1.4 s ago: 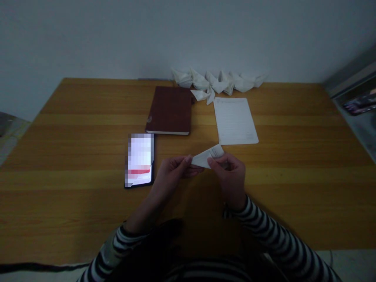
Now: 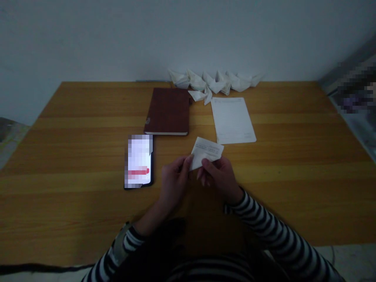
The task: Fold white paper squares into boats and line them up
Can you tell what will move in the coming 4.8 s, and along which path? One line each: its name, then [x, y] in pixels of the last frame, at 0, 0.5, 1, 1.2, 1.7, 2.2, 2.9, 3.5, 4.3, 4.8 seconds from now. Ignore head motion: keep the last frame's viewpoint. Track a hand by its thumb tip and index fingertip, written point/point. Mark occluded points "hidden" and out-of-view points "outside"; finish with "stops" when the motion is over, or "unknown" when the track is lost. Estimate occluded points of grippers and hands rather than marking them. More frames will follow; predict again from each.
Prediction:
partly folded white paper: [206, 152] [205, 150] [209, 154] [208, 154] [212, 154] [201, 155] [198, 161] [197, 169] [198, 160] [203, 160]
left hand: [194, 158]/[194, 174] [193, 159]/[197, 169] [198, 162]/[198, 173] [199, 160]/[198, 174] [201, 162]/[200, 175] [207, 164]/[203, 176] [196, 159]/[198, 169] [190, 164]/[194, 162] [190, 160]/[192, 156] [198, 163]/[201, 157]
right hand: [201, 160]/[201, 166] [206, 155]/[200, 170] [203, 158]/[205, 174] [209, 154]/[211, 174] [214, 153]/[210, 169] [205, 155]/[206, 172] [204, 155]/[206, 169] [208, 165]/[201, 168] [211, 157]/[200, 148] [207, 154]/[203, 154]

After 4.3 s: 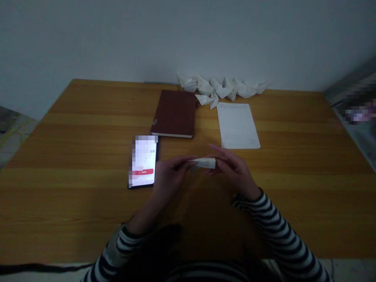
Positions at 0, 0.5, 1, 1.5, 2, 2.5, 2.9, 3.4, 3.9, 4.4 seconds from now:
partly folded white paper: [203, 163] [208, 164] [207, 168] [205, 167] [202, 169] [200, 169] [199, 167] [203, 173] [202, 170] [201, 169]
left hand: [195, 162]/[197, 159] [203, 166]/[206, 161] [206, 165]/[210, 163] [205, 167]/[207, 162] [203, 166]/[205, 163] [199, 163]/[203, 162] [190, 157]/[193, 159] [195, 163]/[198, 163] [192, 162]/[195, 163] [192, 162]/[194, 163]
right hand: [216, 161]/[205, 152] [212, 158]/[208, 157] [211, 167]/[203, 158] [207, 172]/[200, 161] [207, 174]/[198, 163] [205, 172]/[195, 162] [206, 176]/[198, 157] [206, 168]/[203, 176] [209, 168]/[197, 168] [208, 168]/[202, 169]

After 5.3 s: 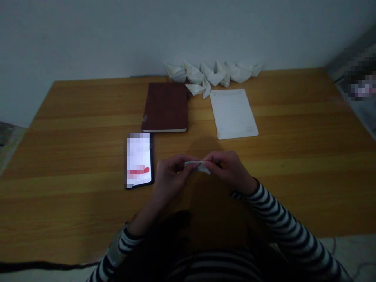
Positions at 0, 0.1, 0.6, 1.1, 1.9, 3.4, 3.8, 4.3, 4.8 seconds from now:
partly folded white paper: [200, 166] [199, 167] [206, 160] [195, 157] [202, 154] [195, 155] [195, 155] [196, 154] [192, 151]
left hand: [199, 165]/[200, 164] [198, 164]/[200, 164] [193, 156]/[203, 157] [193, 153]/[200, 156] [197, 167]/[201, 160] [191, 160]/[193, 164] [186, 160]/[187, 162] [191, 157]/[188, 159] [188, 157]/[183, 157]
right hand: [203, 164]/[203, 169] [201, 165]/[203, 169] [212, 150]/[207, 153] [210, 160]/[199, 146] [208, 159]/[204, 160] [200, 165]/[199, 164] [201, 158]/[202, 160] [196, 157]/[202, 157] [197, 151]/[204, 150]

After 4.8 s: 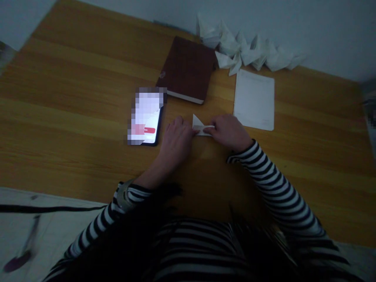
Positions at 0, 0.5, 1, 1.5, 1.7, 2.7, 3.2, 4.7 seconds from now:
partly folded white paper: [200, 127] [198, 126] [198, 124] hidden hidden [210, 130] [202, 128] [218, 124]
left hand: [195, 131]/[189, 131] [194, 131]/[188, 116] [194, 130]/[200, 128] [196, 128]/[203, 127] [199, 132]/[206, 132] [204, 124]/[208, 124] [198, 129]/[198, 132] [212, 137]/[218, 120]
right hand: [206, 129]/[211, 130] [206, 126]/[209, 120] [208, 134]/[203, 131] [209, 129]/[205, 126] [214, 131]/[207, 131] [222, 123]/[214, 124] [199, 139]/[206, 116] [216, 126]/[217, 106]

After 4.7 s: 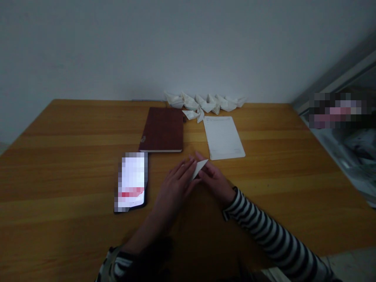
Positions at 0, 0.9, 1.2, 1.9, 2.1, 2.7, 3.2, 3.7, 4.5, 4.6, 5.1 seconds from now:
partly folded white paper: [199, 168] [200, 167] [198, 174] [195, 175] [197, 176] [199, 178] [198, 178] [192, 176] [195, 177] [195, 177] [199, 176]
right hand: [197, 172]/[194, 152] [198, 172]/[194, 155] [200, 169]/[194, 156] [198, 173]/[198, 152] [201, 171]/[198, 155] [206, 192]/[199, 173] [207, 173]/[202, 168] [197, 194]/[192, 175] [209, 192]/[204, 173] [210, 191]/[205, 174] [212, 190]/[204, 173]

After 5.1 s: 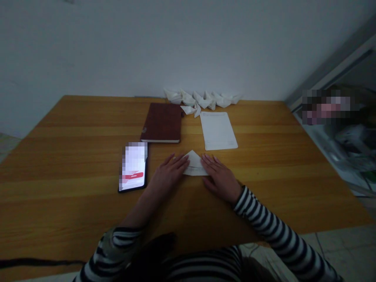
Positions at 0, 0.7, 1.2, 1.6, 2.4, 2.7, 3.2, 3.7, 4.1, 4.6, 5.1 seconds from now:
partly folded white paper: [194, 164] [195, 177] [194, 184] [194, 186] [197, 186] [196, 185] [194, 185] [194, 187] [192, 185] [193, 185] [196, 189]
left hand: [181, 171]/[191, 163] [188, 172]/[185, 177] [187, 180]/[191, 180] [189, 197]/[193, 181] [193, 186]/[198, 173] [191, 189]/[197, 175] [182, 191]/[191, 179] [182, 188]/[190, 176] [176, 189]/[184, 175] [181, 183]/[186, 173] [191, 186]/[188, 184]
right hand: [205, 177]/[199, 161] [200, 170]/[203, 169] [201, 178]/[197, 178] [206, 198]/[196, 180] [205, 186]/[197, 177] [209, 187]/[198, 179] [208, 185]/[199, 178] [198, 182]/[191, 175] [203, 185]/[194, 177] [208, 188]/[197, 178] [198, 185]/[196, 177]

